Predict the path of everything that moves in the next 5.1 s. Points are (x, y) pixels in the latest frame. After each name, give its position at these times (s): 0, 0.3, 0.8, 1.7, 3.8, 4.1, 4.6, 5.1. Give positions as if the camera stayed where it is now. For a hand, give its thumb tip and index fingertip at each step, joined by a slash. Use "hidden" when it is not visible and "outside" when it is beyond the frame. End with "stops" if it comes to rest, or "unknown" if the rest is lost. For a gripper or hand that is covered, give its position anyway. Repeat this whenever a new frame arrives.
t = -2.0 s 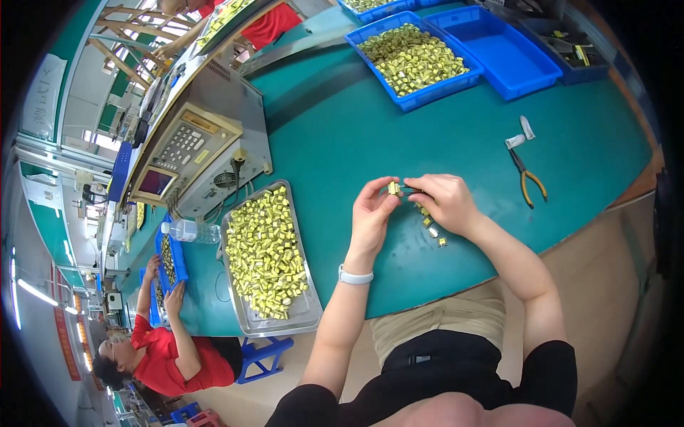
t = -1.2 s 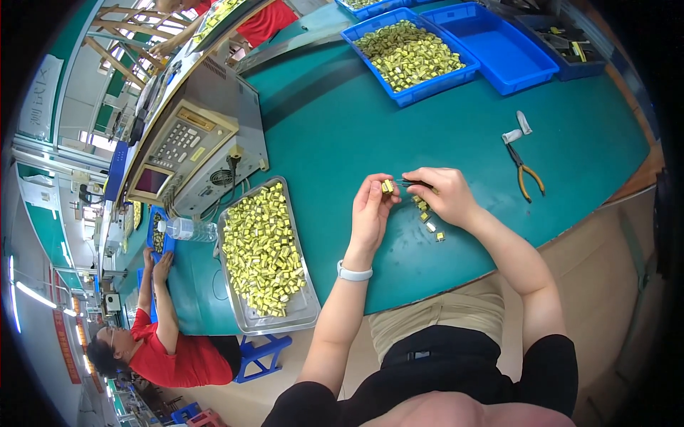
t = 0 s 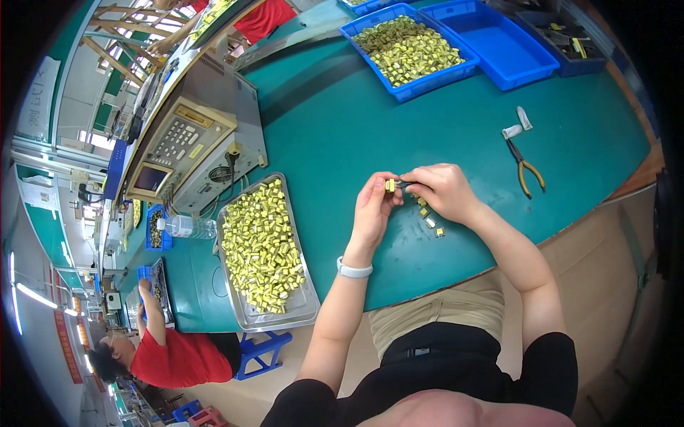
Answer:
small black pliers: (408, 184) (420, 170) (421, 169) (416, 176) hidden (417, 179) stops
small yellow transformer: (390, 186) (389, 191) (387, 199) hidden (397, 205) (397, 206) (396, 205) hidden
small yellow transformer: (415, 194) (415, 194) (406, 188) (404, 185) (408, 190) (407, 190) (407, 189) (401, 182)
left hand: (377, 178)/(395, 179) (408, 194)/(409, 187) (404, 190)/(405, 184) (403, 191)/(404, 181) (410, 199)/(408, 181) (409, 200)/(407, 181) (408, 197)/(409, 181) (397, 183)/(400, 177)
right hand: (410, 189)/(408, 180) (414, 177)/(412, 167) (413, 177)/(411, 165) (411, 183)/(406, 169) unknown

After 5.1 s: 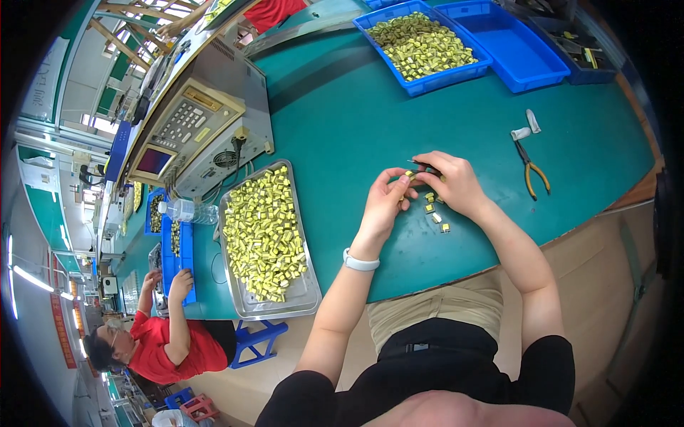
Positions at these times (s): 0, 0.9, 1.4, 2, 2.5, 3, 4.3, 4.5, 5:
small yellow transformer: (409, 175) (409, 180) (399, 176) (399, 171) (400, 171) (402, 172) (424, 174) (420, 177) (408, 182)
left hand: (406, 176)/(409, 170) (411, 182)/(412, 172) (398, 177)/(396, 168) (395, 175)/(398, 164) (395, 175)/(399, 163) (395, 173)/(403, 167) (419, 188)/(411, 177) (422, 196)/(416, 185) (413, 191)/(409, 182)
right hand: (421, 175)/(418, 163) (420, 179)/(417, 165) (420, 182)/(415, 167) (419, 179)/(417, 168) (420, 179)/(417, 169) (420, 179)/(417, 169) (437, 168)/(440, 160) (425, 181)/(426, 173) (418, 186)/(416, 178)

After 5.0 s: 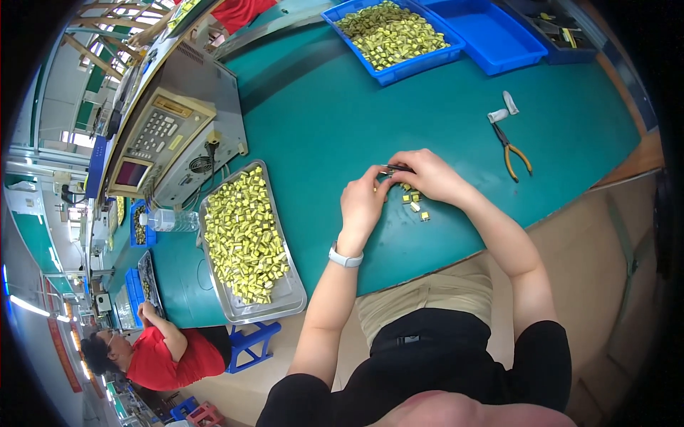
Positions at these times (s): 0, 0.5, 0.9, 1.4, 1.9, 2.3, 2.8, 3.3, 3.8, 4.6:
small black pliers: (400, 168) (397, 159) (393, 160) (391, 162) (390, 166) (386, 175) stops
small yellow transformer: (385, 173) (386, 166) (379, 161) (378, 162) (362, 171) (370, 177) (369, 178) (371, 180) stops
left hand: (390, 182)/(386, 172) (386, 172)/(388, 164) (373, 163)/(380, 159) (374, 162)/(377, 161) (345, 157)/(371, 169) (356, 161)/(375, 179) (355, 162)/(377, 181) (357, 164)/(376, 182) stops
right hand: (395, 176)/(392, 168) (394, 166)/(390, 156) (395, 168)/(389, 154) (395, 168)/(389, 155) (390, 175)/(386, 163) (390, 181)/(385, 170) (390, 183)/(387, 174) stops

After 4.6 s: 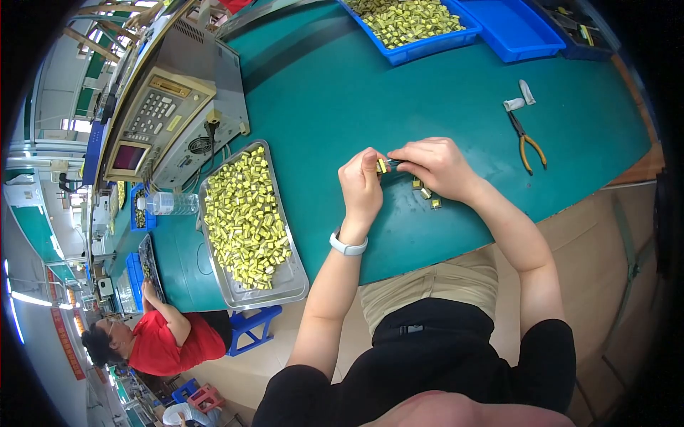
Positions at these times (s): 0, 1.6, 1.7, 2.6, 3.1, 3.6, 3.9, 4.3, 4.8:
small black pliers: (394, 163) (403, 164) (403, 164) (429, 124) (436, 115) (429, 124) (399, 150) stops
small yellow transformer: (417, 170) (417, 170) (417, 170) (417, 170) (412, 170) (396, 160) (378, 145) (379, 148) (383, 149)
left hand: (369, 150)/(385, 166) (362, 145)/(382, 163) (361, 144)/(382, 163) (361, 139)/(385, 151) (415, 174)/(414, 165) (388, 159)/(398, 153) (367, 145)/(379, 135) (368, 146)/(380, 140) (371, 146)/(383, 141)
right hand: (400, 169)/(397, 159) (400, 176)/(390, 158) (400, 176)/(390, 157) (419, 131)/(415, 115) (424, 119)/(424, 105) (418, 130)/(415, 113) (404, 158)/(396, 144) stops

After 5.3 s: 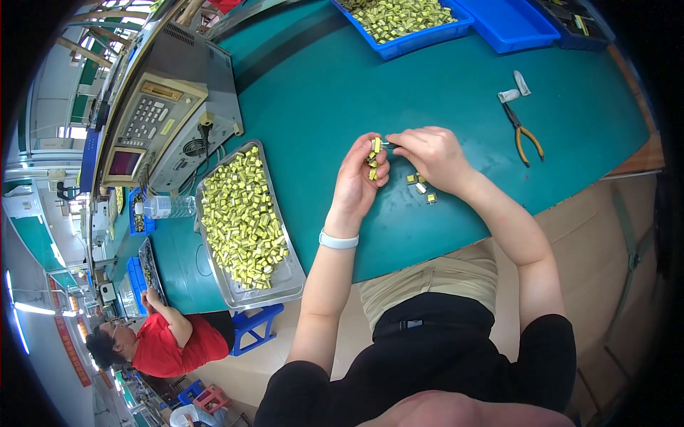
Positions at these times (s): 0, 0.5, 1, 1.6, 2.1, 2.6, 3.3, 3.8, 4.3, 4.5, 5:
small black pliers: (393, 145) (397, 139) (404, 143) (402, 142) (413, 128) (414, 127) (398, 143) stops
small yellow transformer: (376, 144) (368, 141) (375, 138) (379, 139) (380, 168) (389, 167) (362, 149) stops
small yellow transformer: (410, 179) (410, 179) (410, 179) (410, 179) (410, 179) (407, 163) (375, 141) stops
left hand: (365, 141)/(378, 138) (354, 138)/(364, 137) (374, 143)/(367, 136) (378, 145)/(374, 135) (396, 161)/(401, 161) (406, 171)/(404, 159) (370, 147)/(375, 130) (372, 148)/(377, 132) stops
right hand: (397, 152)/(392, 140) (400, 148)/(395, 136) (398, 150)/(393, 136) (399, 150)/(395, 138) (406, 135)/(400, 121) (406, 134)/(401, 119) (399, 150)/(394, 138) stops

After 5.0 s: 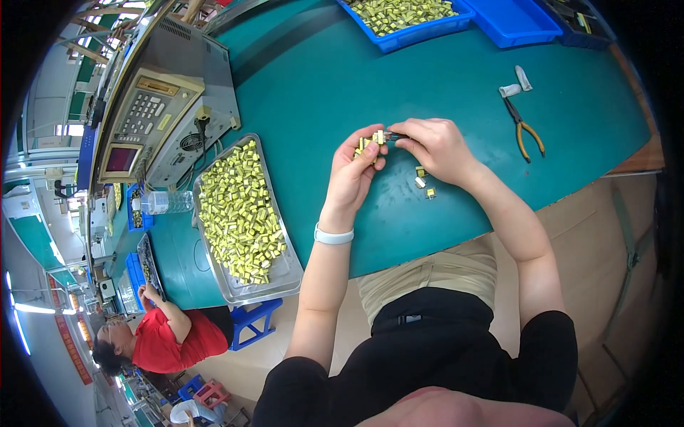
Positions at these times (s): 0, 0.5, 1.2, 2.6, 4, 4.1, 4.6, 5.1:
small black pliers: (397, 137) (399, 139) (395, 148) (413, 103) (420, 96) (417, 100) (400, 112) (384, 123)
small yellow transformer: (378, 137) (365, 139) (375, 148) hidden hidden hidden hidden hidden
small yellow transformer: (420, 171) (420, 171) (420, 171) (420, 171) (404, 155) (403, 156) (382, 130) (356, 124)
left hand: (374, 142)/(381, 126) (350, 130)/(372, 145) (361, 132)/(379, 151) (393, 194)/(377, 157) (408, 164)/(401, 155) (408, 165)/(401, 154) (386, 140)/(381, 128) (351, 132)/(351, 117)
right hand: (400, 143)/(396, 132) (397, 149)/(392, 136) (397, 155)/(390, 143) (411, 106)/(404, 97) (421, 99)/(416, 94) (418, 103)/(413, 97) (401, 118)/(395, 109) (380, 131)/(374, 120)

